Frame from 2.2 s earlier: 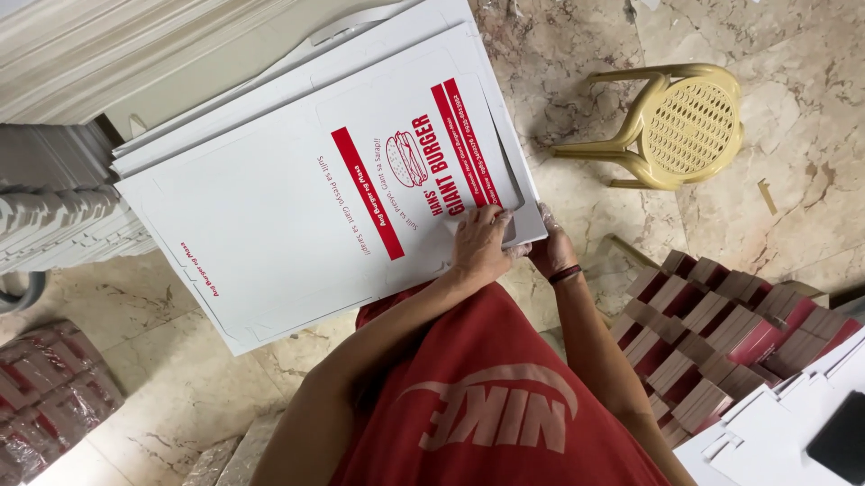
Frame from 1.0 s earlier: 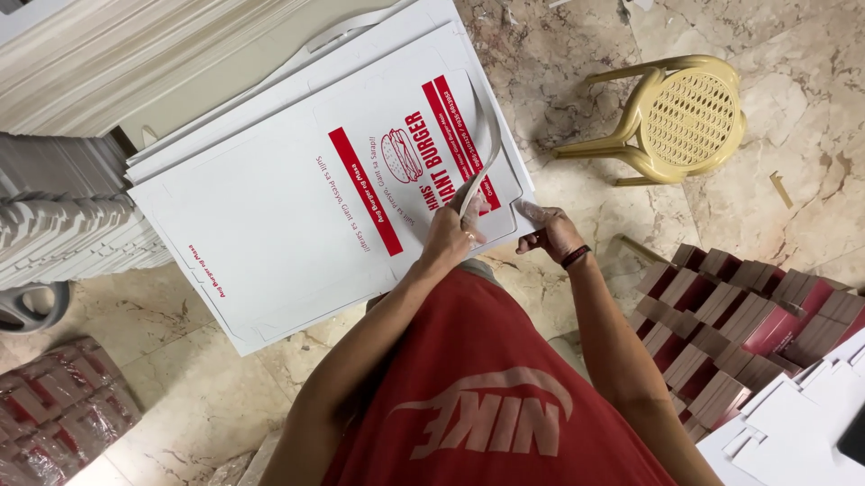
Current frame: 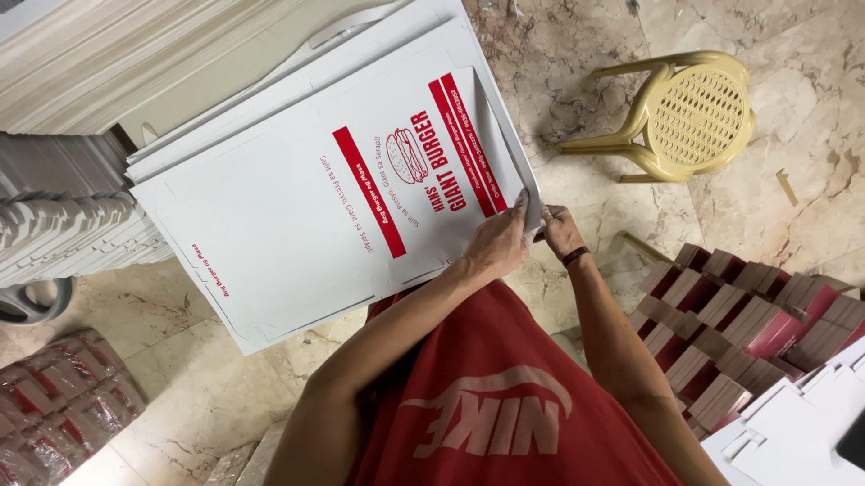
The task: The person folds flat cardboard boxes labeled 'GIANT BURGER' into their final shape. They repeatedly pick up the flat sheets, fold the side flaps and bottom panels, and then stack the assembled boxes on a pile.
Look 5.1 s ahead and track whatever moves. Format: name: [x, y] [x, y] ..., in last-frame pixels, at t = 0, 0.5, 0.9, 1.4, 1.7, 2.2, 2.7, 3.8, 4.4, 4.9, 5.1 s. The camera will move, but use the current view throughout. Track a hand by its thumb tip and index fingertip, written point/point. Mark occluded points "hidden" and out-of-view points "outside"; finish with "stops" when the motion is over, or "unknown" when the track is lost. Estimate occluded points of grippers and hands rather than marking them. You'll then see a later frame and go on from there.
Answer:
bunch of white GIANT BURGER cardboard sheets: [341, 190] [340, 194] [332, 192] [330, 197] [339, 206] [319, 196] [305, 194] [310, 194] [308, 198] [315, 205] [314, 206]
left hand: [529, 229]/[522, 193] [508, 235]/[511, 211] [471, 196]/[496, 163] [358, 106]/[340, 69] [370, 114]/[366, 83] [438, 153]/[438, 103] [439, 155]/[444, 108] [356, 95]/[362, 80] [355, 87]/[357, 68] [409, 78]/[407, 56] [405, 73]/[400, 56]
right hand: [537, 198]/[525, 211] [518, 189]/[533, 203] [520, 195]/[536, 207] [505, 162]/[523, 172] [491, 117]/[503, 109] [452, 68]/[457, 87] [400, 55]/[440, 77] [435, 88]/[448, 74] [435, 55]/[451, 26] [452, 44]/[462, 33] [466, 62]/[475, 47]

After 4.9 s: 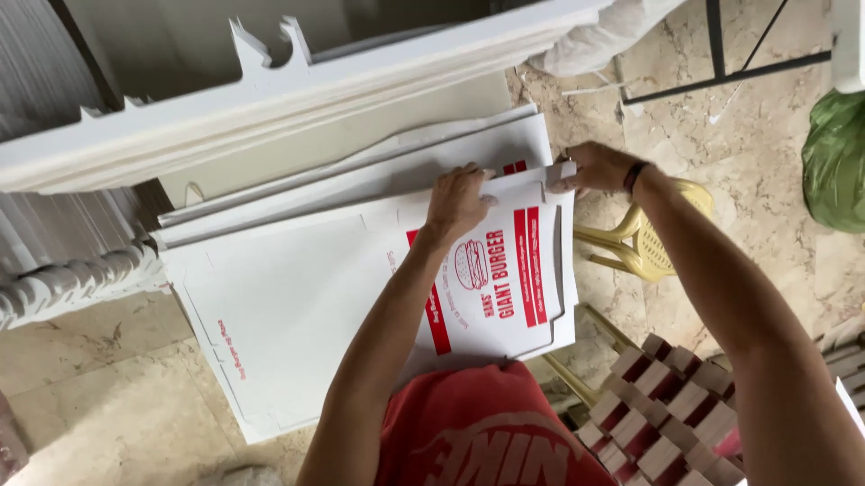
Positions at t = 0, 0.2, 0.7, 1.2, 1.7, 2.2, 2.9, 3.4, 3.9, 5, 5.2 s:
bunch of white GIANT BURGER cardboard sheets: [378, 300] [375, 299] [376, 299] [376, 294] [380, 300] [384, 294] [384, 301] [388, 294] [395, 286] [397, 297] [411, 307]
left hand: [493, 195]/[492, 174] [492, 192]/[487, 174] [489, 193]/[494, 179] [482, 203]/[462, 177] [459, 204]/[448, 174] [413, 213]/[407, 190] [414, 209]/[408, 195] [420, 205]/[413, 188] [473, 259]/[481, 218] [521, 343]/[529, 318] [521, 369]/[527, 348]
right hand: [555, 189]/[556, 174] [553, 197]/[559, 183] [532, 212]/[560, 209] [528, 134]/[532, 151] [482, 206]/[493, 200] [459, 213]/[476, 204] [499, 208]/[512, 173] [601, 330]/[580, 327] [555, 342]/[557, 341] [571, 349]/[574, 346] [553, 360]/[559, 353]

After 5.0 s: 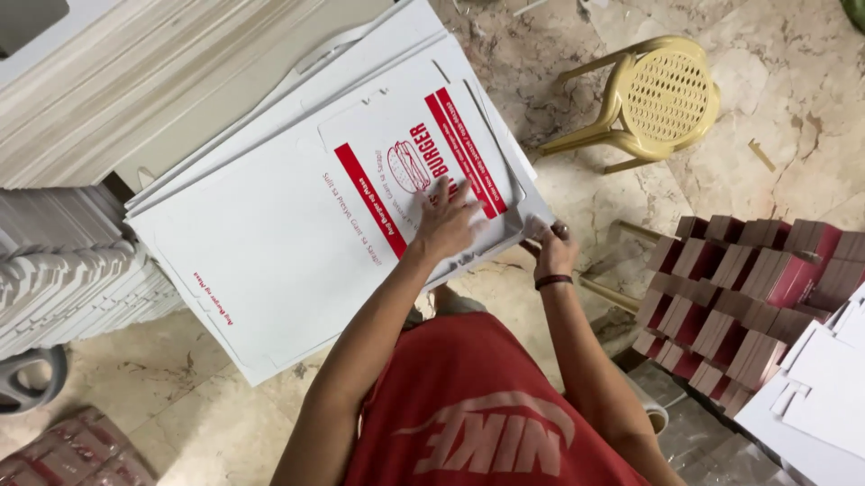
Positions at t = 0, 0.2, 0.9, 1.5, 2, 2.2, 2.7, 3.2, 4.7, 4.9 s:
bunch of white GIANT BURGER cardboard sheets: [341, 216] [343, 213] [346, 202] [351, 196] [352, 193] [350, 196] [348, 202] [352, 208] [340, 214] [350, 211]
left hand: [479, 228]/[483, 203] [487, 255]/[489, 234] [434, 238]/[438, 233] [460, 240]/[476, 201] [478, 237]/[485, 203] [490, 249]/[489, 218] [490, 253]/[492, 240] [492, 271]/[490, 255] [399, 278]/[407, 232] [399, 270]/[431, 236]
right hand: [539, 222]/[543, 220] [502, 226]/[508, 218] [511, 229]/[528, 220] [544, 199]/[534, 197] [528, 214]/[521, 211] [533, 218]/[525, 216] [533, 219]/[526, 214] [568, 217]/[543, 217] [421, 258]/[425, 285] [433, 261]/[434, 289]

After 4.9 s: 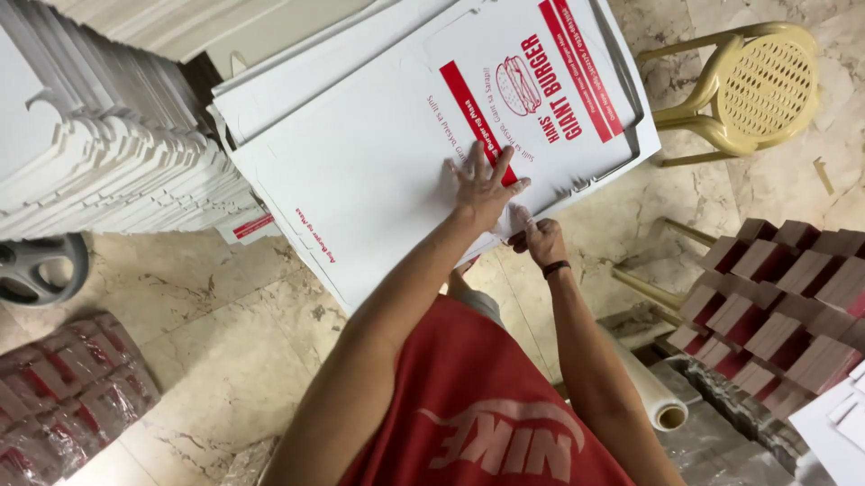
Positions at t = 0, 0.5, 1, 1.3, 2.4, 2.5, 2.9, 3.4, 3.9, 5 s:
bunch of white GIANT BURGER cardboard sheets: [443, 139] [445, 131] [441, 125] [442, 122] [443, 134] [441, 137] [453, 138] [448, 150] [449, 157] [444, 146]
left hand: [486, 210]/[526, 179] [484, 202]/[530, 168] [486, 189]/[528, 163] [481, 185]/[526, 162] [423, 232]/[449, 194] [391, 256]/[415, 209] [352, 288]/[373, 238] [345, 275]/[376, 235] [344, 277]/[379, 234] [343, 268]/[380, 234]
right hand: [518, 208]/[511, 239] [506, 209]/[498, 233] [509, 197]/[502, 230] [510, 204]/[508, 232] [504, 224]/[488, 239] [498, 228]/[489, 238] [481, 246]/[472, 254] [357, 304]/[364, 316] [366, 304]/[376, 322] [365, 290]/[364, 327]

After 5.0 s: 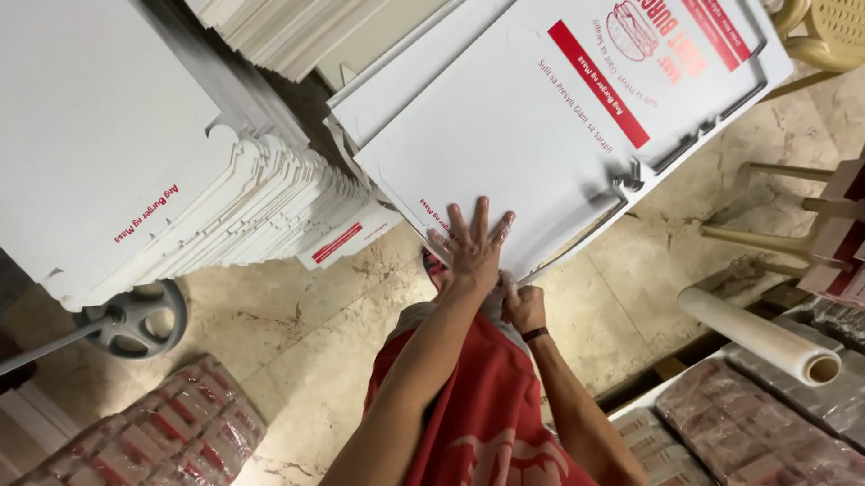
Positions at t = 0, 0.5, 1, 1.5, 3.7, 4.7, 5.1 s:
bunch of white GIANT BURGER cardboard sheets: [568, 108] [566, 108] [574, 120] [563, 117] [691, 159] [545, 108] [547, 100]
left hand: [478, 255]/[512, 212] [468, 236]/[490, 205] [456, 246]/[481, 171] [463, 183]/[471, 144] [378, 264]/[367, 257] [438, 243]/[426, 250] [460, 233]/[458, 238]
right hand: [500, 273]/[503, 312] [498, 275]/[494, 294] [475, 299]/[472, 292] [477, 301]/[474, 321] outside [733, 55]/[758, 19] [734, 49]/[748, 38]

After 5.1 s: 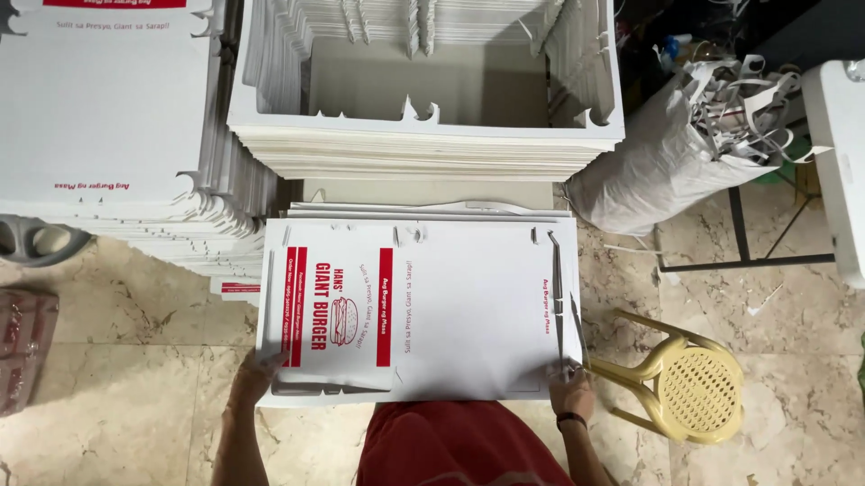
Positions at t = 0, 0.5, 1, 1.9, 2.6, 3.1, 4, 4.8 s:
bunch of white GIANT BURGER cardboard sheets: [419, 308] [415, 308] [407, 301] [421, 297] [427, 302] [426, 305] [432, 307] [437, 313]
left hand: [289, 353]/[289, 355] [281, 351]/[272, 348] [315, 326]/[256, 296] [532, 365]/[554, 323] [530, 381]/[551, 346] [525, 380]/[555, 345] [427, 374]/[446, 334] [416, 381]/[448, 334]
right hand: [550, 365]/[568, 365] [548, 370]/[576, 360] [565, 360]/[567, 354] [553, 363]/[568, 392] [556, 385]/[550, 407] [561, 384]/[550, 386] [542, 393]/[515, 408] [433, 404]/[434, 406]

